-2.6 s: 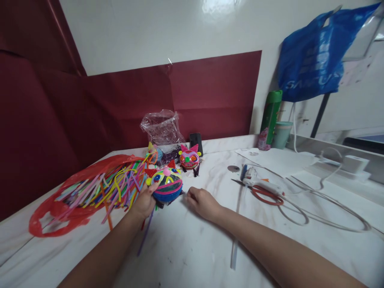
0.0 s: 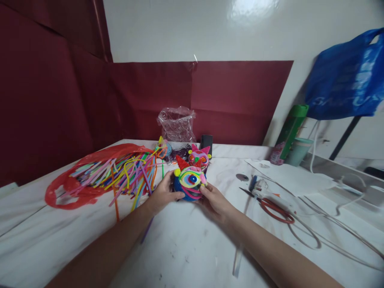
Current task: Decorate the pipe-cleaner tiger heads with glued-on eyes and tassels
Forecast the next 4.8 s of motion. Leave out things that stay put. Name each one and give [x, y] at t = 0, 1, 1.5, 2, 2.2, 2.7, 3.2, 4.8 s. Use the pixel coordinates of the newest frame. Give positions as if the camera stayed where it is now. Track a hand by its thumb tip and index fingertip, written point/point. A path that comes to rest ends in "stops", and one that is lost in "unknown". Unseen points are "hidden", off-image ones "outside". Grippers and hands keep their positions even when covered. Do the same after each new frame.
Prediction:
blue tiger head with red ears: [191, 182] [189, 186] [211, 165] [183, 158] [178, 154] [175, 157] stops
white hot glue gun: [271, 197] [271, 197] [271, 197] [271, 197] [271, 197] [271, 197] [271, 197] [262, 181]
left hand: [184, 194]/[180, 172] [185, 188]/[184, 176] [192, 199]/[189, 193] [193, 225]/[197, 217] [193, 226]/[196, 218] [190, 222]/[191, 215] [191, 222]/[192, 214] unknown
right hand: [199, 186]/[192, 182] [194, 188]/[191, 185] [214, 171]/[216, 162] [181, 161]/[187, 155] [175, 156]/[182, 150] [171, 160]/[178, 156] [171, 162]/[177, 157] [258, 195]/[256, 193]

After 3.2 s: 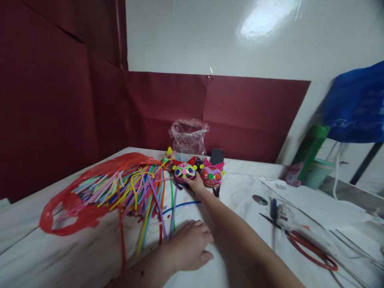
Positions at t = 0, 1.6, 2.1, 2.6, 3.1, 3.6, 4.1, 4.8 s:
white paper sheet: [312, 204] [312, 204] [312, 204] [316, 196] [294, 174] [259, 272] outside outside
white hot glue gun: [290, 219] [289, 208] [290, 218] [304, 224] [304, 224] [304, 224] [303, 224] [291, 210]
red-handled scissors: [300, 242] [300, 242] [300, 242] [300, 242] [300, 242] [300, 242] [305, 235] [309, 222]
right hand: [183, 177]/[189, 171] [293, 229]/[289, 226] [322, 231]/[313, 222] [317, 215]/[319, 211] [302, 207]/[290, 204] outside [311, 260]/[299, 252] [277, 230]/[266, 220]

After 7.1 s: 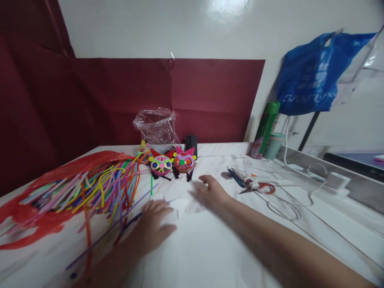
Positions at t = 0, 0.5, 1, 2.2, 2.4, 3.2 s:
pink tiger head with tassels: [184, 162] [182, 159] [194, 155] [208, 203] [191, 217] [194, 212]
left hand: [170, 226]/[173, 213] [169, 247]/[178, 221] [173, 253]/[181, 237] unknown
right hand: [197, 188]/[198, 181] [178, 169]/[188, 155] [195, 153]/[197, 150] [222, 210]/[204, 182] [200, 236]/[194, 195] [203, 223]/[202, 198]

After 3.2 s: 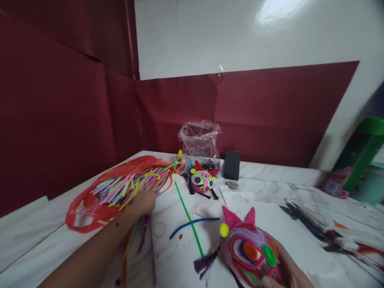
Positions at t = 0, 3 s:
pink tiger head with tassels: [251, 253] [249, 238]
left hand: [152, 200]/[160, 196] [180, 169]/[180, 156]
right hand: [263, 273]/[255, 233] [261, 270]/[248, 224]

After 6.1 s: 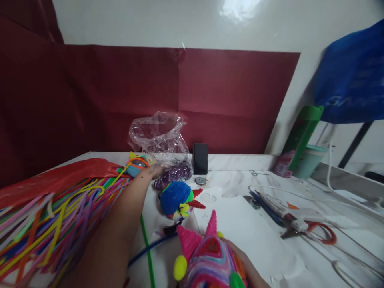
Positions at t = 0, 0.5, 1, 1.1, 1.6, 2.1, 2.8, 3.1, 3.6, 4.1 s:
pink tiger head with tassels: [211, 262] [210, 270] [227, 262] [226, 264] [225, 254] [232, 269] stops
small white packet: hidden hidden hidden outside [198, 282] outside outside outside outside outside
right hand: [216, 269]/[209, 237] outside/[209, 241] outside/[236, 231] outside/[235, 232] outside/[232, 231] outside outside outside outside outside

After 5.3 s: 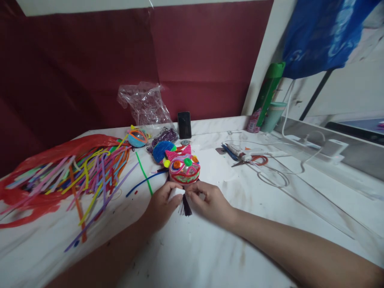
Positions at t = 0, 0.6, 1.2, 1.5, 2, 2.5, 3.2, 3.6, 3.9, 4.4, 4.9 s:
left hand: [181, 196]/[181, 190] [183, 199]/[183, 194] [183, 199]/[184, 195] [181, 197]/[182, 193] [180, 194]/[182, 193] [181, 195]/[183, 197] stops
right hand: [191, 194]/[186, 196] [190, 195]/[187, 200] [188, 194]/[191, 201] [185, 192]/[190, 198] [184, 190]/[189, 197] [184, 195]/[183, 199] [185, 196]/[183, 198] [186, 189]/[189, 188] [190, 182]/[191, 181] [192, 179]/[193, 179] [193, 175]/[194, 178]

